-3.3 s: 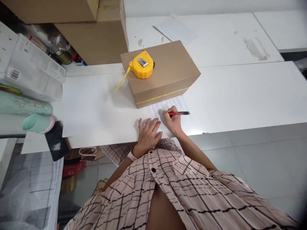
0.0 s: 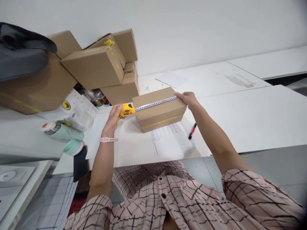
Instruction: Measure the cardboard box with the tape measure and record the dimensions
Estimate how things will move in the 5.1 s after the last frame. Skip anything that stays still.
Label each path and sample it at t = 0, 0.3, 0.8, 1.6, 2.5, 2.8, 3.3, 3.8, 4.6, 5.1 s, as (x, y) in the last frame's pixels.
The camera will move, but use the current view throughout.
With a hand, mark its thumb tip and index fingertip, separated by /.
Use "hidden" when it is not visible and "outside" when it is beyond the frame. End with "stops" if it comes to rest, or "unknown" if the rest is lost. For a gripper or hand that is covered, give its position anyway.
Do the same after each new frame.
yellow tape measure: (127, 111) (149, 136) (175, 134) (142, 136) (171, 140) (172, 140) (174, 143) (161, 147) (166, 164) (158, 133)
small cardboard box with yellow tape: (160, 110) (160, 110) (160, 110) (159, 108) (157, 101) (156, 101) (155, 102) (158, 105) (162, 104) (162, 104)
left hand: (123, 104)/(123, 106) (150, 139)/(149, 127) (177, 129)/(177, 127) (148, 140)/(139, 130) (177, 145)/(171, 134) (177, 143)/(171, 132) (180, 146)/(172, 135) (169, 157)/(157, 138) (171, 178)/(164, 152) (161, 144)/(161, 130)
right hand: (175, 94)/(182, 98) (174, 82)/(177, 88) (152, 89)/(156, 93) (186, 90)/(179, 93) (164, 73)/(164, 86) (159, 77)/(164, 86) (158, 81)/(164, 85) (161, 82)/(165, 86) (199, 118)/(191, 117) (168, 151)/(164, 147)

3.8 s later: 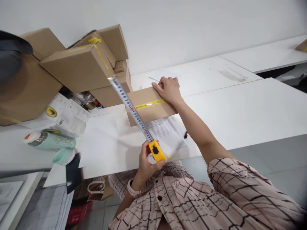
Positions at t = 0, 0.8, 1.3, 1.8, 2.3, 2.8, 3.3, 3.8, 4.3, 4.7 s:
yellow tape measure: (156, 151) (162, 169) (151, 139) (153, 115) (151, 103) stops
red and black pen: (186, 134) (186, 134) (186, 134) (186, 134) (184, 128) (187, 130) (156, 135) (158, 136) stops
left hand: (165, 160)/(152, 141) (168, 181)/(160, 155) (155, 150)/(153, 136) (161, 129)/(158, 113) (163, 138)/(163, 130) (167, 161)/(164, 145) stops
right hand: (152, 81)/(157, 86) (193, 120)/(184, 119) (164, 153)/(160, 149) (162, 153)/(159, 147) (183, 136)/(182, 137) (191, 125)/(188, 123) (159, 132)/(156, 134) (157, 135)/(162, 138) stops

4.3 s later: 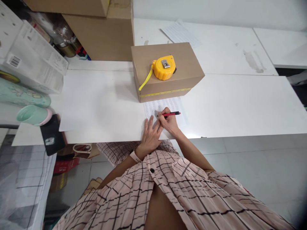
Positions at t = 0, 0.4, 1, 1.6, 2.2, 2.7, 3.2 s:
red and black pen: (169, 114) (169, 114) (170, 114) (171, 113) (170, 113) (171, 113) (176, 114)
right hand: (159, 113)/(162, 117) (159, 113)/(162, 117) (159, 113)/(162, 116) (160, 113)/(163, 116) (160, 112)/(163, 116) (160, 112)/(163, 116) (165, 110)/(167, 114)

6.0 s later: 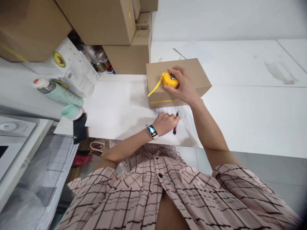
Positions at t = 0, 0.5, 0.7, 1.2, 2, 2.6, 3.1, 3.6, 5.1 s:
yellow tape measure: (170, 80) (173, 116) (172, 116) (168, 124) (127, 77) (128, 76) (134, 76) (134, 80) (186, 122)
left hand: (177, 122)/(176, 123) (165, 106)/(178, 105) (169, 113)/(176, 106) (169, 109)/(181, 124) (139, 80)/(136, 81) (139, 77)/(137, 78) (145, 75)/(142, 78) (145, 78)/(141, 82) (193, 104)/(194, 111)
right hand: (164, 88)/(166, 72) (168, 129)/(175, 104) (178, 126)/(186, 101) (181, 126)/(190, 125) (224, 46)/(220, 60) (199, 66)/(199, 74) (198, 67)/(202, 75) (198, 67)/(203, 73) (168, 59)/(173, 64)

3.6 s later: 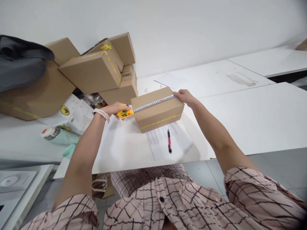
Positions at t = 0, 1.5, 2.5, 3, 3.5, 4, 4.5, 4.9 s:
yellow tape measure: (125, 112) (177, 138) (177, 139) (155, 144) (130, 125) (163, 149) (171, 161) (172, 162)
left hand: (133, 110)/(131, 113) (172, 123)/(178, 128) (172, 123)/(177, 128) (153, 135)/(155, 133) (124, 116)/(131, 116) (163, 136)/(167, 137) (172, 147)/(175, 150) (173, 148)/(175, 151)
right hand: (173, 92)/(178, 96) (150, 91)/(155, 94) (150, 91)/(155, 94) (176, 75)/(172, 81) (176, 92)/(181, 83) (170, 87)/(168, 88) (166, 93)/(160, 86) (167, 93)/(159, 89)

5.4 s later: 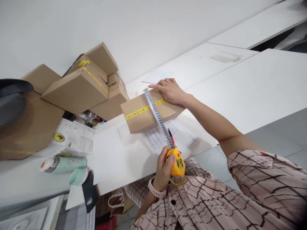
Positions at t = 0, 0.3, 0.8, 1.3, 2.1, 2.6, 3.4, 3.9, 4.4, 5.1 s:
yellow tape measure: (176, 164) (138, 154) (135, 146) (134, 152) (159, 162) (139, 112) (137, 113) stops
left hand: (174, 154)/(176, 151) (132, 151)/(133, 144) (130, 142)/(132, 142) (136, 147)/(135, 142) (168, 165)/(148, 146) (146, 114)/(139, 106) (185, 162)/(173, 146) (182, 161)/(173, 146) stops
right hand: (157, 90)/(149, 88) (160, 90)/(157, 79) (169, 93)/(171, 81) (174, 105)/(174, 98) (172, 147)/(167, 141) (173, 136)/(170, 133) (165, 137)/(166, 139) (165, 138)/(172, 140) stops

